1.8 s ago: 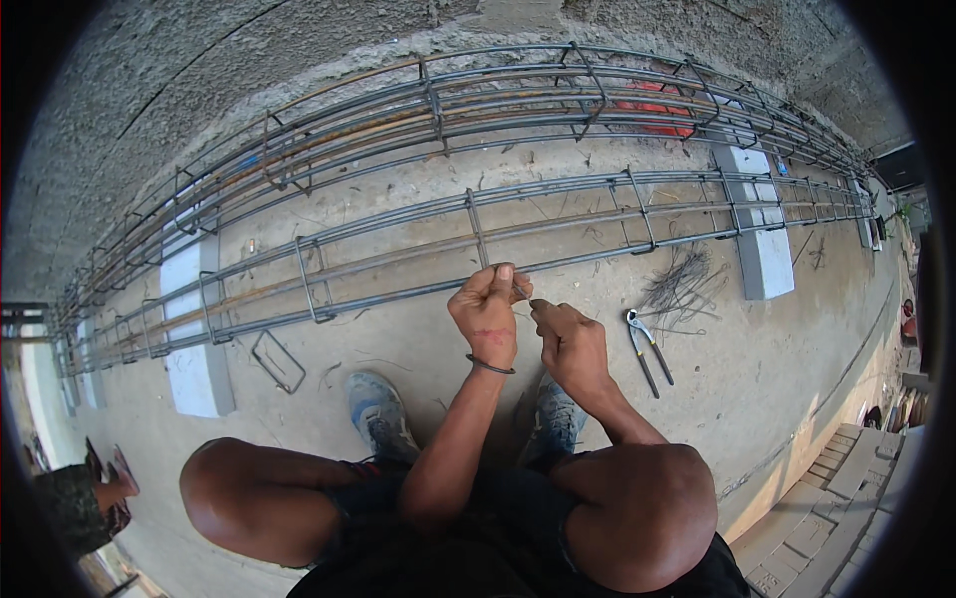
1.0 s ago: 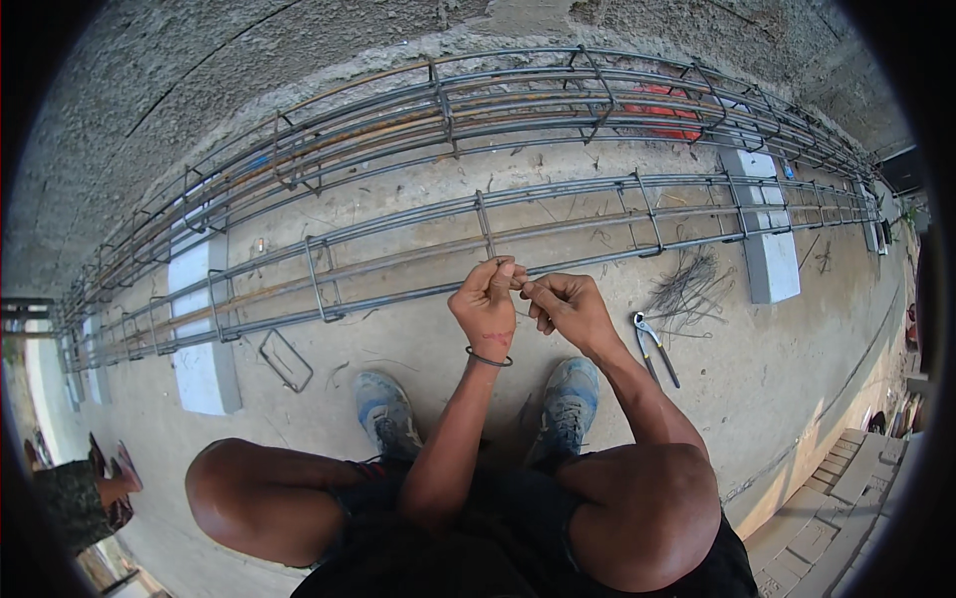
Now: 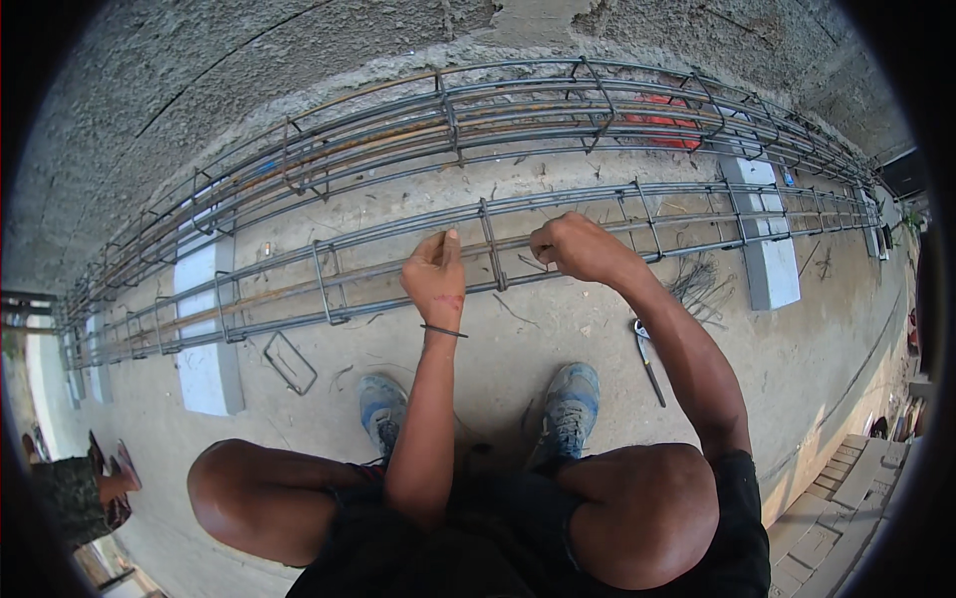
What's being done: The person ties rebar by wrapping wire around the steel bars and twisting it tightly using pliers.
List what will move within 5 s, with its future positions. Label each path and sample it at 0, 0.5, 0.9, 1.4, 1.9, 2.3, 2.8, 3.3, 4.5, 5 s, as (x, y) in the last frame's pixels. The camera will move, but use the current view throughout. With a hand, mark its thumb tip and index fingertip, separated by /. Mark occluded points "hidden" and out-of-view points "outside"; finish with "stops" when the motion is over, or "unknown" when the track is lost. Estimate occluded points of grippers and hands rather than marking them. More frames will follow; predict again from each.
thin tie wire: (529, 260) (499, 247) (495, 248) (484, 252) (498, 242) (489, 242) (501, 256) (513, 262) (511, 246) (508, 243)
left hand: (459, 234)/(455, 238) (488, 232)/(480, 237) (483, 241)/(481, 238) (493, 255)/(475, 239) (491, 231)/(486, 234) (487, 230)/(483, 233) (513, 268)/(512, 268) (533, 277)/(527, 264) (507, 253)/(509, 252) (502, 252)/(506, 251)
right hand: (551, 255)/(551, 252) (521, 257)/(515, 250) (504, 245)/(507, 239) (489, 228)/(488, 219) (512, 248)/(514, 227) (501, 266)/(498, 253) (500, 240)/(510, 237) (517, 245)/(523, 235) (524, 245)/(526, 235) (505, 226)/(526, 246)

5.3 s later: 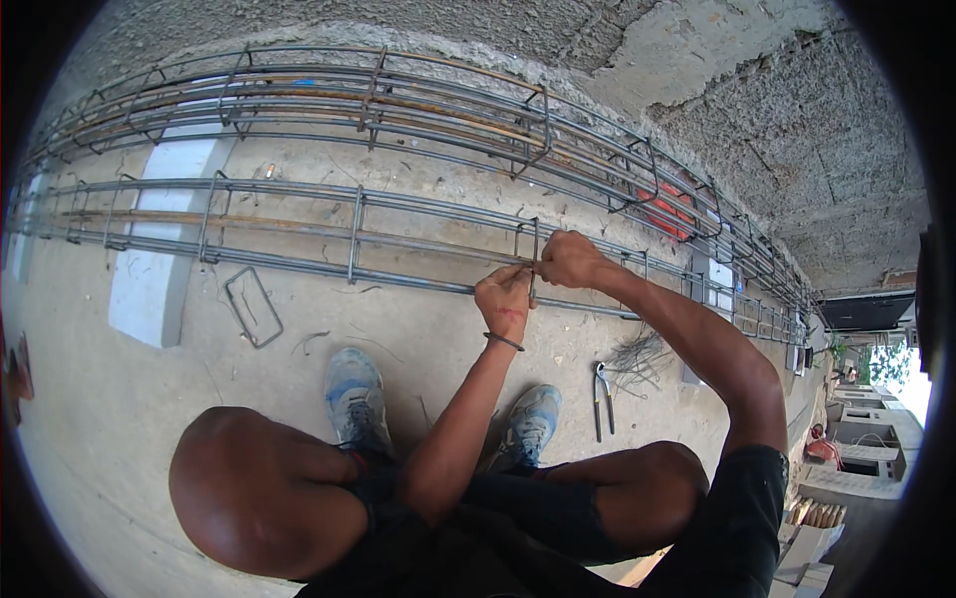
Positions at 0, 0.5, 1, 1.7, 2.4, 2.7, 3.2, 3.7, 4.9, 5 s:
steel pincer pliers with dark handles: (602, 396) (602, 396) (596, 396) (612, 378) (593, 303) (590, 302) (585, 306) (588, 273) (593, 299) (588, 302)
left hand: (528, 269)/(530, 269) (526, 274)/(527, 274) (532, 258)/(531, 272) (524, 269)/(530, 273) (536, 279)/(544, 285) (532, 278)/(541, 283) (533, 277)/(544, 282) (575, 248)/(586, 267) (588, 268)/(583, 290) (588, 272)/(582, 295)
right hand: (541, 267)/(548, 272) (549, 279)/(562, 270) (592, 432)/(608, 410) (636, 429)/(601, 398) (636, 328)/(587, 323) (628, 326)/(582, 323) (608, 345)/(593, 334) (636, 312)/(624, 287) (613, 345)/(619, 349) (602, 358)/(600, 373)

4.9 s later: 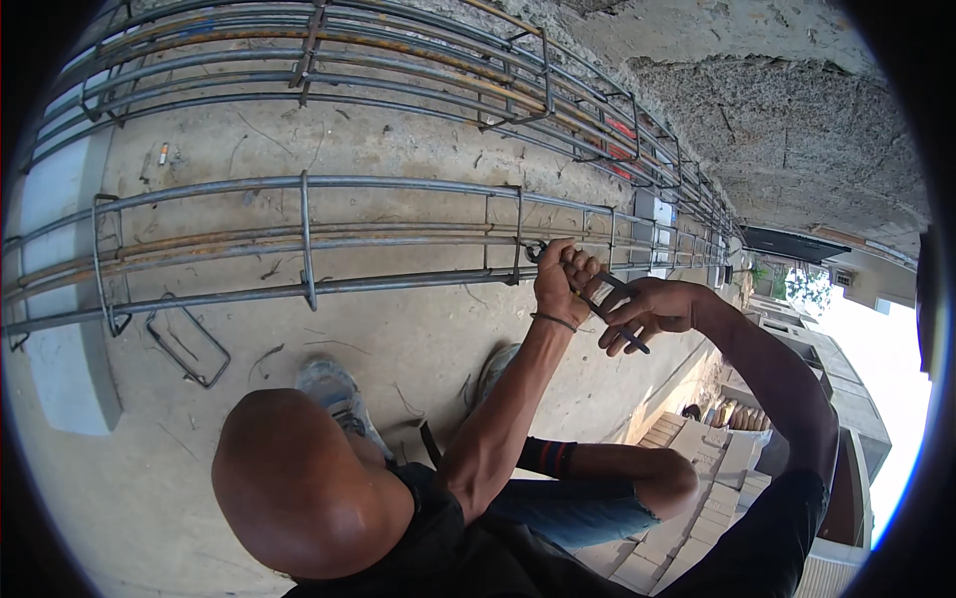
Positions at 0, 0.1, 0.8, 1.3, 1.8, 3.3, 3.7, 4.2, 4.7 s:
steel pincer pliers with dark handles: (587, 286) (582, 289) (593, 278) (585, 254) (583, 281) (577, 266) (584, 238) (597, 254) (605, 314)
left hand: (569, 237)/(563, 261) (570, 244)/(563, 268) (577, 229)/(572, 252) (564, 220)/(573, 219) (566, 229)/(561, 252) (565, 227)/(571, 223) (555, 206)/(564, 211) (580, 244)/(584, 252) (603, 292)/(591, 278)
right hand: (607, 332)/(603, 325) (596, 344)/(589, 352) (618, 311)/(618, 315) (634, 268)/(633, 253) (607, 308)/(600, 317) (611, 293)/(622, 282) (639, 238)/(634, 223) (638, 226)/(651, 232) (605, 339)/(601, 341)

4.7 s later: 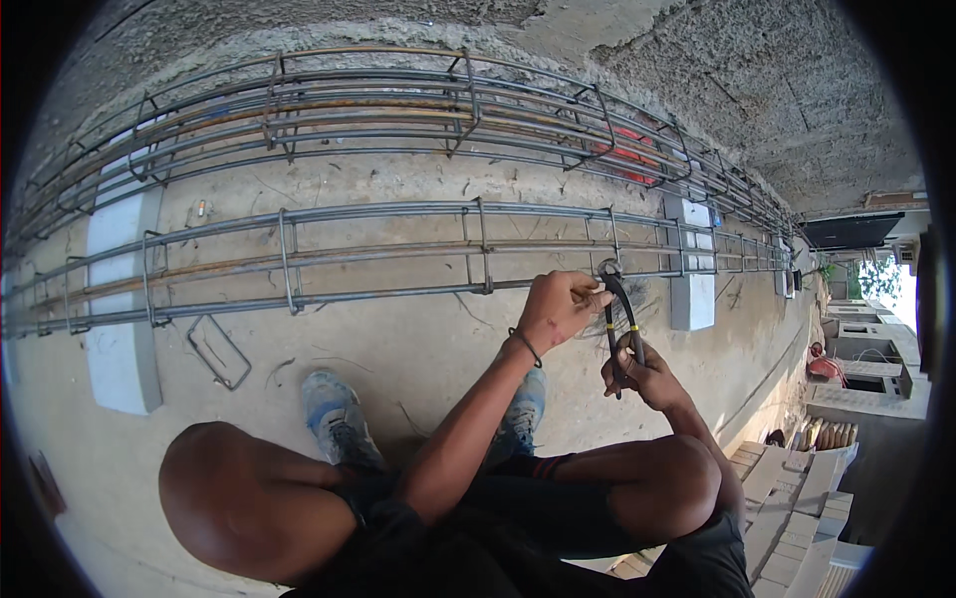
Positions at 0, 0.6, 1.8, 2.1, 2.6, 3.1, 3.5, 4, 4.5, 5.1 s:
steel pincer pliers with dark handles: (623, 324) (558, 313) (527, 281) (572, 306) (564, 372) stops
thin tie wire: hidden hidden hidden hidden hidden (632, 337) (690, 346) (415, 236) (319, 236) (296, 237)
left hand: (605, 295)/(594, 283) (469, 252)/(456, 236) (471, 243)/(458, 235) (481, 241)/(454, 238) (474, 238)/(455, 238) (475, 146)/(453, 150) (278, 131)/(272, 109) (340, 182)/(387, 206) (285, 251)/(311, 253) (264, 242)/(294, 253)
right hand: (621, 350)/(619, 354) (561, 340)/(559, 332) (542, 287)/(520, 304) (583, 317)/(557, 326) (560, 395)/(567, 394) (640, 343)/(635, 339) (706, 354)/(704, 352) (446, 250)/(438, 242) (352, 241)/(345, 232) (325, 262)/(324, 256)

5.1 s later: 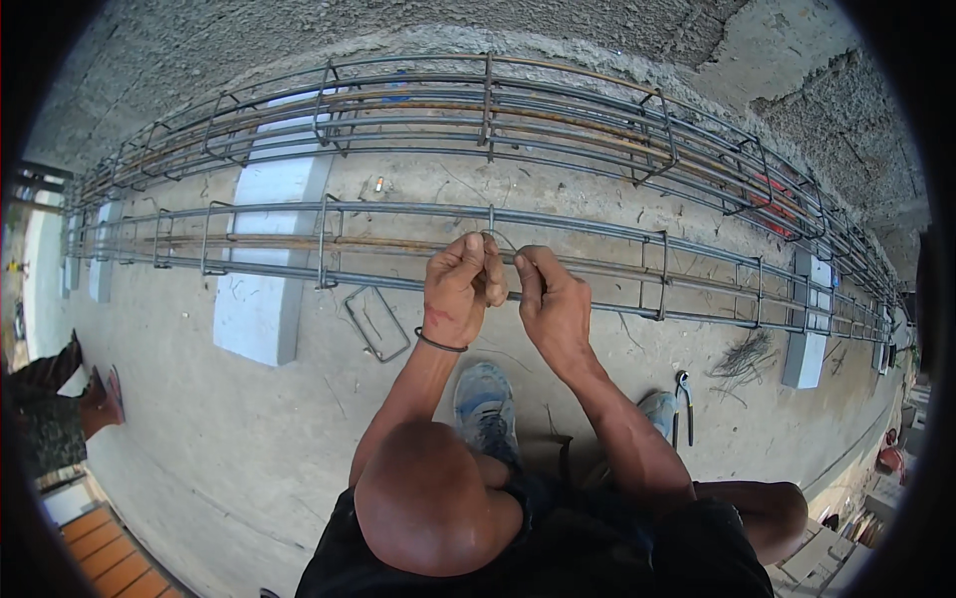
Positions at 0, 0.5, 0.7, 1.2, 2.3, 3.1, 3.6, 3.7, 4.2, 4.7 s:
thin tie wire: (500, 236) (529, 276) (515, 274) (513, 273) (498, 283) (500, 302) (493, 309) (491, 306) (492, 318) (485, 318)
left hand: (468, 235)/(495, 251) (442, 291)/(454, 299) (456, 289)/(460, 281) (463, 290)/(465, 280) (478, 276)/(491, 284) (485, 296)/(489, 298) (481, 302)/(487, 310) (477, 303)/(483, 311) (486, 308)/(492, 318) (489, 309)/(489, 324)
right hand: (524, 265)/(524, 260) (541, 312)/(534, 319) (512, 300)/(505, 307) (513, 298)/(508, 305) (505, 284)/(506, 292) (524, 308)/(517, 314) (505, 333)/(500, 333) (512, 319)/(504, 324) (506, 338)/(502, 338) (485, 351)/(484, 351)

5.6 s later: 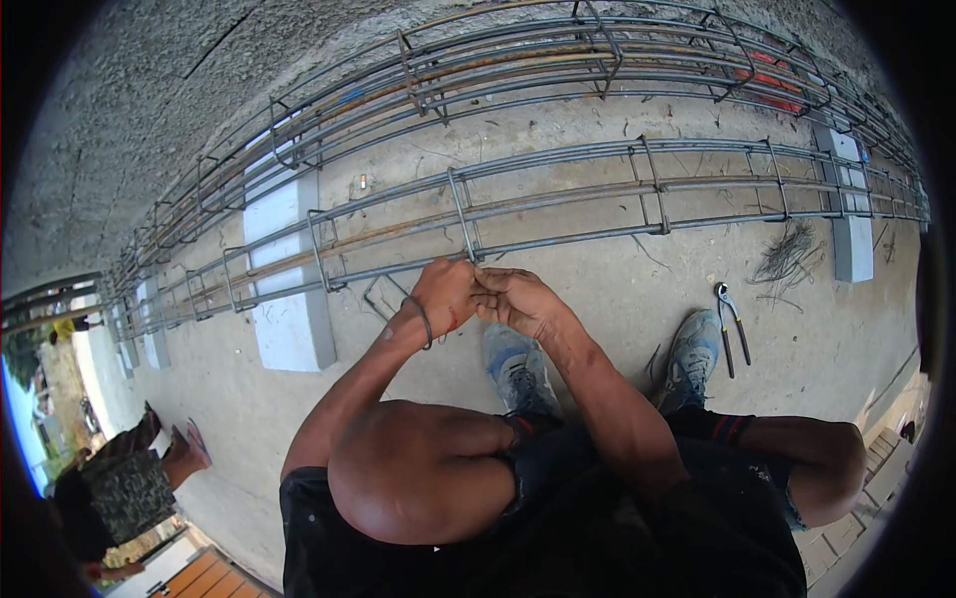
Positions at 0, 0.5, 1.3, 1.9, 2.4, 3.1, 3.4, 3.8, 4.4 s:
steel pincer pliers with dark handles: (730, 324) (730, 324) (730, 324) (730, 324) (725, 321) (657, 341) (516, 326) (500, 327) (501, 327)
thin tie wire: (476, 274) (478, 288) (483, 286) (477, 280) (462, 291) (472, 284) stops
left hand: (477, 293)/(473, 288) (478, 316)/(483, 302) (490, 304)/(500, 305) (443, 286)/(453, 286) (470, 279)/(467, 284) (474, 290)/(471, 282) (484, 291)/(482, 284) stops
right hand: (479, 267)/(469, 278) (478, 271)/(480, 279) (489, 261)/(472, 278) (479, 289)/(486, 295) (731, 360)/(739, 325) (677, 388)/(656, 363) (542, 376)/(518, 341) (523, 381)/(497, 340) (528, 367)/(524, 322)

